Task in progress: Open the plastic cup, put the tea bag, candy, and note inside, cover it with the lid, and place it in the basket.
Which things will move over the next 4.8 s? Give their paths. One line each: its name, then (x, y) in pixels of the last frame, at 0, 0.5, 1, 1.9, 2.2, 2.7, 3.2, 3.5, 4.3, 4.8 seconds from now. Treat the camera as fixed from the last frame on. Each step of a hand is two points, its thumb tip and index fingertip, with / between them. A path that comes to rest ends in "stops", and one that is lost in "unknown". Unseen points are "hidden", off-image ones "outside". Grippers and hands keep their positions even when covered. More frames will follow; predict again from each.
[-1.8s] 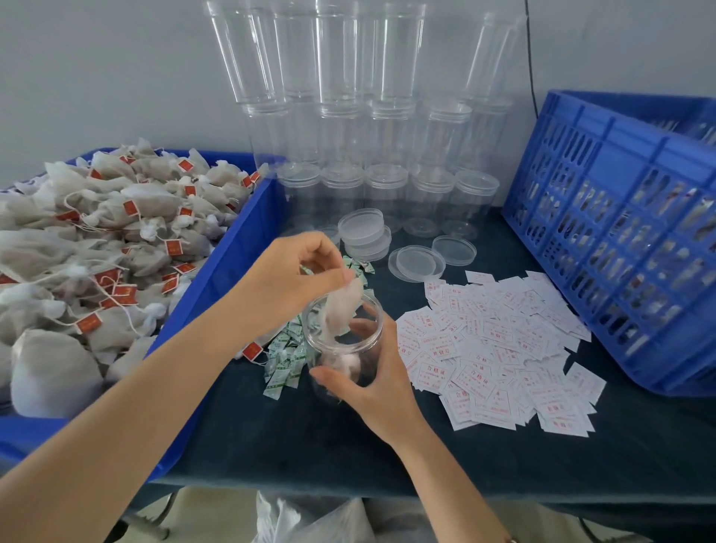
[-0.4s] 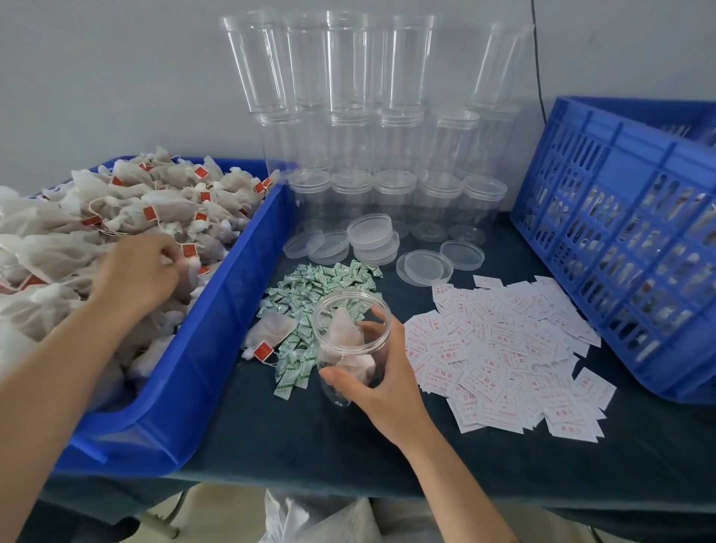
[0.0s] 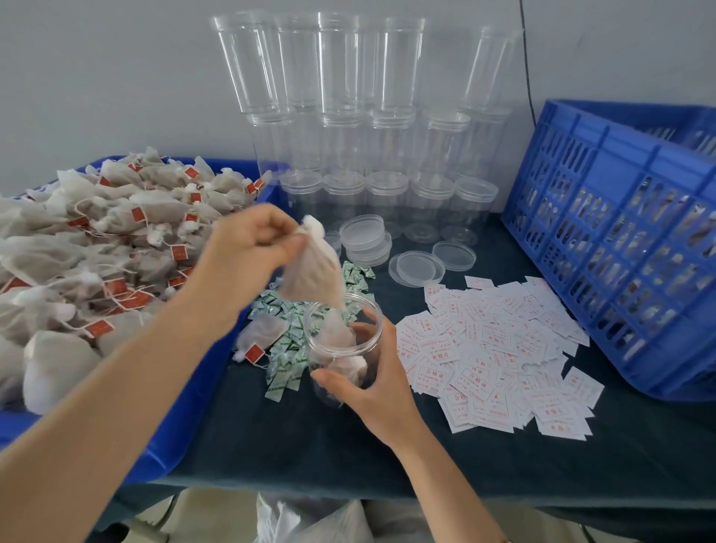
clear plastic cup: (342, 350) (340, 348) (342, 348) (347, 343) (347, 343) (341, 342) (347, 343) (347, 342) (372, 361) (371, 361)
white tea bag: (313, 271) (345, 336) (345, 336) hidden hidden hidden hidden hidden hidden hidden
white tea bag: hidden hidden (207, 233) (342, 329) (342, 332) (342, 337) (343, 336) (341, 337) (363, 356) (363, 357)
green wrapped candy: hidden hidden hidden hidden hidden hidden (351, 307) (352, 325) (359, 334) (357, 334)
white paper note: hidden hidden hidden hidden hidden hidden hidden (409, 333) (436, 317) (377, 306)
left hand: (303, 241)/(306, 238) (185, 295)/(193, 288) (193, 222)/(202, 212) (381, 349)/(340, 283) (376, 349)/(342, 284) (377, 348)/(372, 330) (377, 346)/(321, 266) (377, 348)/(333, 269) (401, 377)/(373, 289) (399, 373)/(381, 301)
right hand: (310, 376)/(354, 304) (310, 372)/(354, 304) (312, 373)/(354, 304) (321, 386)/(354, 312) (410, 332)/(372, 310) (350, 304)/(352, 315) (351, 279)/(343, 266) (391, 351)/(402, 319) (447, 310)/(444, 318) (392, 297)/(386, 302)

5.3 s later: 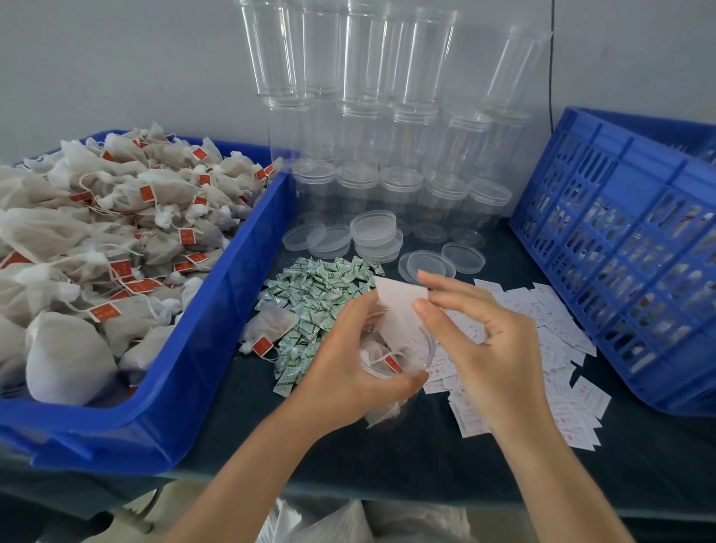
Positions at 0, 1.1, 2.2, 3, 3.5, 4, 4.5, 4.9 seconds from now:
clear plastic cup: (394, 363) (535, 289) outside hidden hidden hidden hidden hidden
clear plastic cup: (459, 150) (459, 150) (459, 150) (459, 150) (459, 150) (459, 150) (465, 144) (410, 288)
clear round plastic lid: (468, 119) (468, 119) (468, 119) (468, 119) (468, 119) (468, 119) (488, 102) (412, 260)
white tea bag: (381, 359) (519, 300) hidden hidden hidden hidden hidden hidden
white paper note: (403, 313) (557, 294) hidden hidden hidden hidden hidden hidden
left hand: (423, 377)/(407, 298) (588, 328)/(515, 194) outside outside outside (427, 148)/(443, 148) (462, 182)/(430, 137) (458, 326)/(404, 230)
right hand: (417, 308)/(411, 302) (595, 274)/(533, 276) outside unknown

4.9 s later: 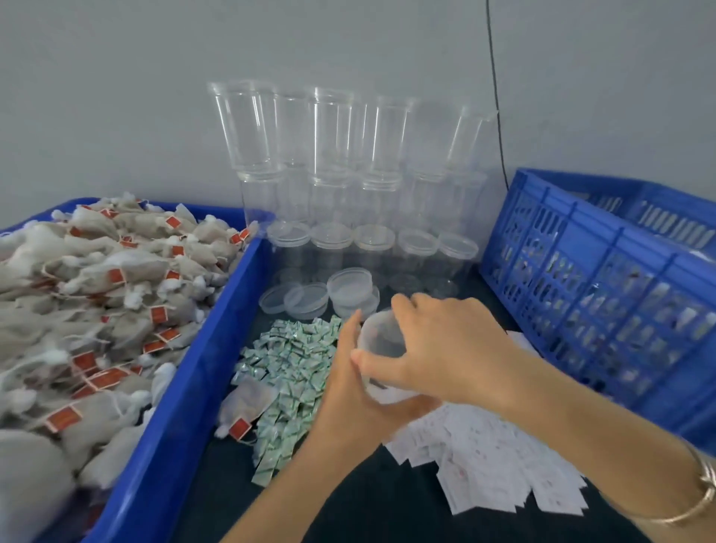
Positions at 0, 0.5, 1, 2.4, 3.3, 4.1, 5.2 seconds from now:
clear plastic cup: (389, 360) (344, 434) (356, 434) (359, 440) (353, 437) (363, 434) (361, 433)
clear round plastic lid: (389, 338) (342, 412) (354, 420) (359, 420) (350, 431) (438, 288) (440, 303)
left hand: (438, 405)/(380, 305) (392, 477)/(345, 401) (401, 472)/(347, 399) (402, 468)/(364, 399) (398, 468)/(349, 400) (403, 472)/(351, 396) unknown
right hand: (350, 354)/(402, 327) (294, 425)/(358, 396) (339, 473)/(342, 402) (313, 465)/(347, 390) (333, 499)/(313, 398) (443, 297)/(450, 281) unknown

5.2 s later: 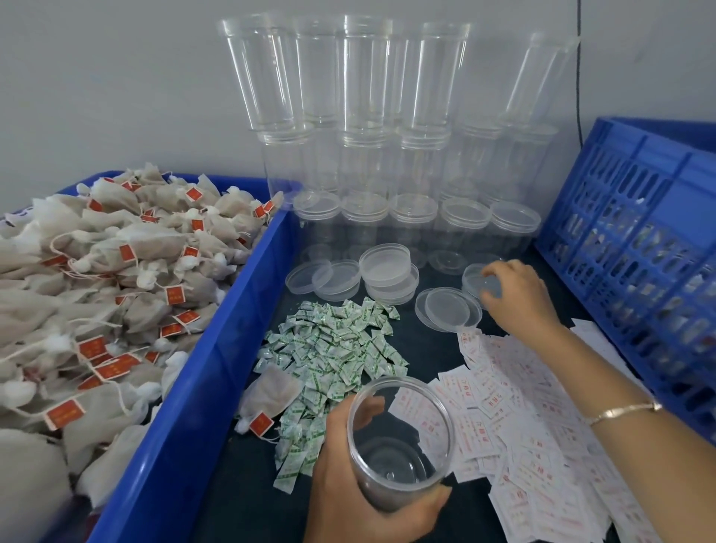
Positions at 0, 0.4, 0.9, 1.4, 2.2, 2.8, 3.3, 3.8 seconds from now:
clear plastic cup: (396, 450) (396, 451) (394, 456) (394, 462) (397, 468) (396, 459) (398, 464) (398, 468)
white tea bag: hidden hidden hidden hidden (174, 299) outside stops

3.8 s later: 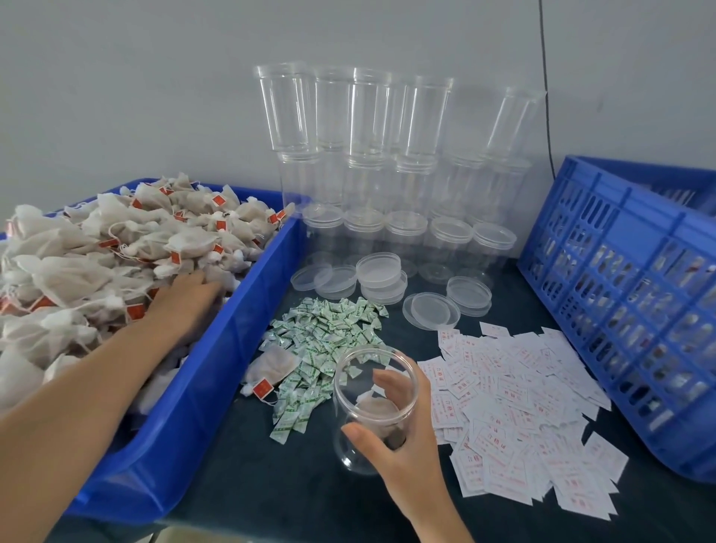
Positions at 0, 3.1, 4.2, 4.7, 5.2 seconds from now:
white tea bag: hidden (229, 260) (376, 394) stops
left hand: (213, 301)/(218, 293) (231, 248)/(224, 265) unknown

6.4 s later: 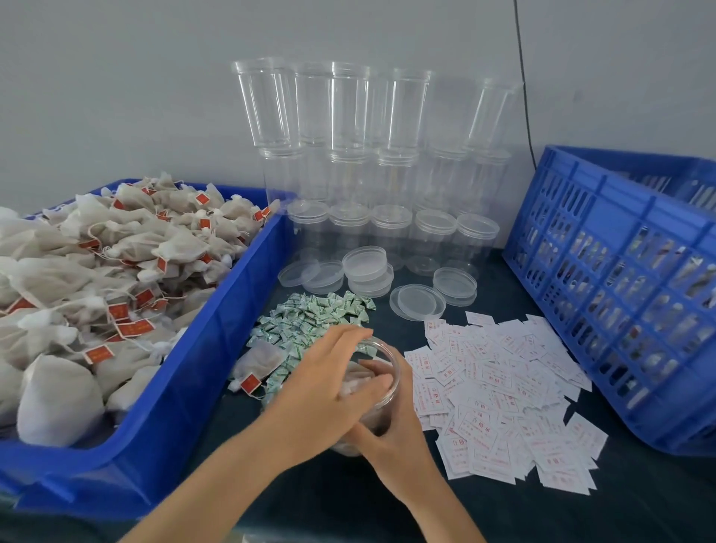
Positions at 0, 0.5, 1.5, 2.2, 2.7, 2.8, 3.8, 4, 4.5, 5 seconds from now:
clear plastic cup: (364, 394) (362, 394) (360, 394) (388, 425) (390, 430) (390, 427) (386, 425) (385, 422) (446, 349) outside
white tea bag: (358, 386) (359, 384) (361, 380) (378, 413) (379, 415) (379, 415) hidden hidden hidden outside
green wrapped candy: hidden hidden (368, 364) (385, 427) (390, 432) (390, 431) hidden hidden (446, 364) outside
white paper note: hidden hidden hidden (453, 458) (442, 502) (440, 501) (390, 401) (390, 401) (451, 341) hidden
left hand: (399, 383)/(382, 325) (404, 397)/(380, 322) (400, 389)/(379, 327) (428, 433)/(413, 355) (429, 438)/(415, 359) (428, 438)/(415, 358) (425, 441)/(406, 346) (434, 453)/(393, 321) (472, 418)/(448, 309) outside/(715, 128)
right hand: (326, 423)/(363, 349) (379, 340)/(373, 324) (376, 333)/(377, 323) (430, 514)/(451, 473) (452, 530)/(448, 519) (433, 538)/(440, 501) (419, 411)/(384, 418) (423, 388)/(414, 367) (421, 387)/(446, 279) outside

